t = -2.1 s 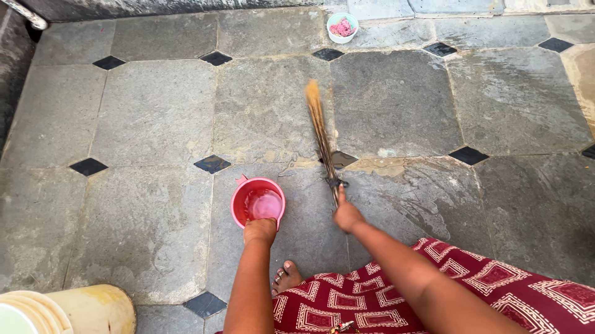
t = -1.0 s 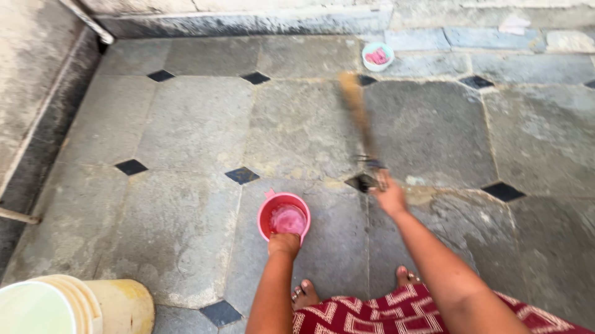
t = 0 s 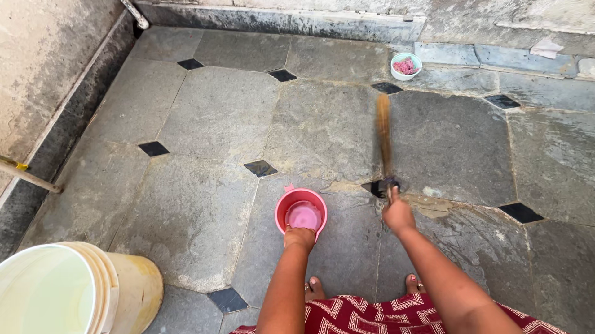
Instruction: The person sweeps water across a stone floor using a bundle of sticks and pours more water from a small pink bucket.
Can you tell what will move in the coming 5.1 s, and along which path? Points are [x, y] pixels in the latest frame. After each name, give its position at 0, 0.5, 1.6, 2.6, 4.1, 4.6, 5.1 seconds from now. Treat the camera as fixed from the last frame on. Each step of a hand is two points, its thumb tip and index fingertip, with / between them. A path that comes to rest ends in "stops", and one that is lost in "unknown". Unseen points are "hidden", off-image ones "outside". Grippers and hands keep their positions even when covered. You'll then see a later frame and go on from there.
stick broom: [386, 153] [319, 164] [319, 164] [319, 164] [319, 164] [321, 161] [318, 154]
left hand: [308, 235]/[308, 237] [305, 226]/[305, 217] [196, 283]/[194, 283] [419, 231]/[421, 231] [333, 291]/[321, 296] [339, 289]/[330, 284] [318, 240]/[309, 229]
right hand: [383, 207]/[394, 186] [358, 210]/[356, 187] [368, 182]/[357, 161] [363, 153]/[353, 127] [346, 181]/[337, 169] [337, 201]/[330, 185] [343, 215]/[346, 201]

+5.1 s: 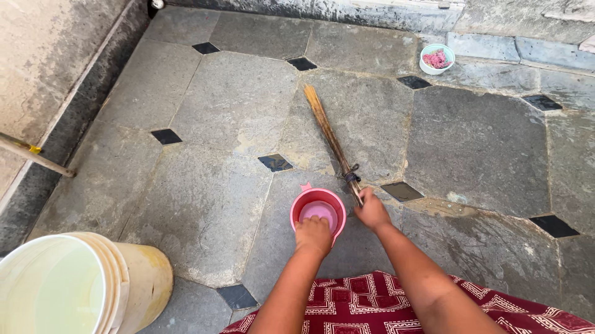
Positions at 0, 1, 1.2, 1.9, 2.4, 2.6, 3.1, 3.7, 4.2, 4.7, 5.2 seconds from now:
stick broom: [334, 146] [408, 151] [374, 151] [402, 149] [462, 164] [386, 151] [477, 176] [324, 146] [315, 164] [377, 136] [300, 134]
small pink bucket: [318, 213] [316, 214] [319, 215] [318, 214] [318, 214] [318, 214] [302, 211] [270, 212] [251, 216] [226, 228] [227, 229]
left hand: [331, 236]/[321, 224] [314, 239]/[316, 233] [328, 246]/[318, 226] [381, 279]/[372, 286] [368, 251]/[368, 239] [331, 243]/[333, 206] [306, 235]/[305, 233] [280, 234]/[282, 232] [263, 235]/[263, 234] [244, 248]/[248, 244] [241, 253]/[244, 249]
right hand: [356, 210]/[360, 196] [402, 202]/[414, 189] [389, 208]/[398, 188] [408, 207]/[422, 189] [425, 200]/[449, 195] [388, 204]/[401, 191] [425, 201]/[444, 198] [343, 206]/[353, 187] [328, 219]/[339, 195] [362, 185]/[381, 166] [319, 189]/[325, 174]

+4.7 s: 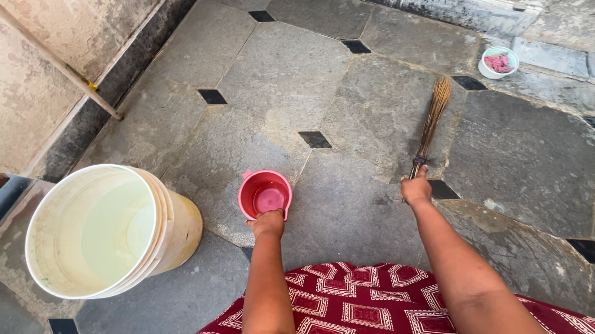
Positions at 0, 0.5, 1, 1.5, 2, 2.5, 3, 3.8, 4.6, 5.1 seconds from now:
stick broom: [429, 132] [350, 117] [364, 118] [421, 126] [305, 131] [362, 145] [369, 133] [362, 161] [353, 161] [274, 135]
small pink bucket: [265, 195] [265, 196] [265, 195] [266, 195] [265, 195] [266, 197] [265, 195] [236, 225] [238, 228] [224, 230]
left hand: [277, 218]/[280, 215] [274, 222]/[276, 219] [274, 221]/[277, 219] [275, 221]/[276, 220] [274, 221]/[274, 221] [275, 223]/[275, 222] [274, 221]/[276, 221] [258, 244]/[256, 238] [259, 241]/[259, 241] [249, 241]/[248, 240]
right hand: [402, 179]/[425, 163] [358, 175]/[366, 162] [368, 171]/[375, 161] [393, 172]/[412, 157] [326, 189]/[330, 169] [353, 204]/[367, 179] [355, 190]/[376, 168] [345, 226]/[365, 200] [343, 231]/[360, 203] [309, 202]/[312, 174]

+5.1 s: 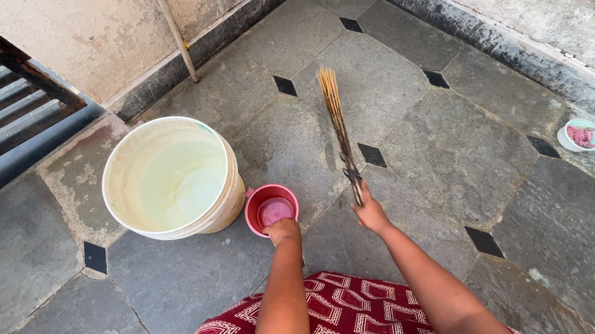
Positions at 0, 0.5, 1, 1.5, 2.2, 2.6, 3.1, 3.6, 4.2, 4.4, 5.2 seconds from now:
stick broom: [342, 137] [328, 186] [336, 123] [342, 126] [361, 119] [342, 138] [433, 138] [348, 125] [373, 121] [349, 107] [317, 113]
right hand: [357, 209]/[366, 185] [385, 228]/[386, 209] [373, 186]/[377, 172] [366, 170]/[372, 156] [377, 165]/[384, 150] [374, 183]/[379, 169] [412, 184]/[433, 176] [347, 164]/[353, 154] [356, 170]/[372, 153] [352, 148]/[359, 134] [317, 152]/[323, 139]

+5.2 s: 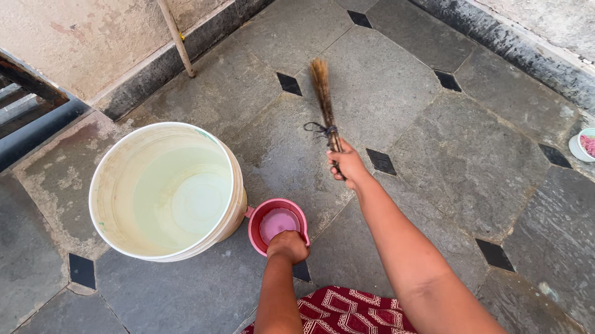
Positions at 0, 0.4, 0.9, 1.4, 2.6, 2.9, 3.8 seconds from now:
stick broom: [328, 117] [402, 135] [303, 113] [367, 101] [432, 169] [396, 174] [404, 184]
left hand: [304, 247]/[298, 245] [304, 247]/[299, 246] [305, 248]/[298, 246] [305, 248]/[299, 246] [299, 235]/[297, 236] [296, 236]/[294, 231] [297, 244]/[284, 228]
right hand: [327, 158]/[333, 144] [365, 172]/[390, 160] [326, 170]/[336, 145] [382, 149]/[388, 133] [425, 225]/[440, 216] [415, 235]/[425, 221] [423, 247]/[432, 230]

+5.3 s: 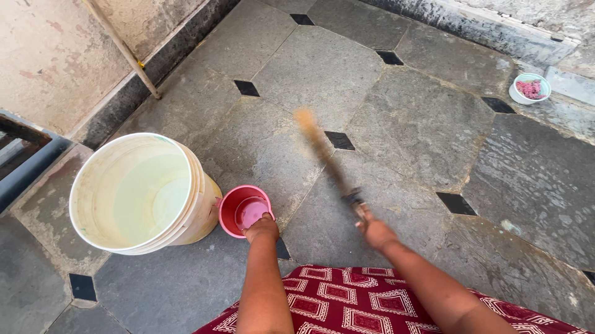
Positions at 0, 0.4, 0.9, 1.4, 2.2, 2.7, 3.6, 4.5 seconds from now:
stick broom: [335, 170] [355, 164] [336, 170] [415, 151] [462, 152] [375, 145] [502, 168] [482, 152]
small pink bucket: [245, 212] [245, 212] [245, 212] [245, 211] [243, 211] [245, 211] [244, 214] [288, 198]
left hand: [268, 224]/[265, 219] [268, 225]/[265, 221] [269, 225]/[266, 221] [267, 226]/[266, 221] [266, 225]/[265, 220] [265, 223]/[266, 218] [264, 220]/[263, 216] [291, 220]/[299, 217]
right hand: [361, 224]/[366, 204] [389, 216]/[394, 206] [368, 224]/[376, 208] [409, 203]/[426, 192] [435, 188]/[448, 189] [397, 197]/[407, 187] [470, 211]/[489, 211] [455, 198]/[469, 193]

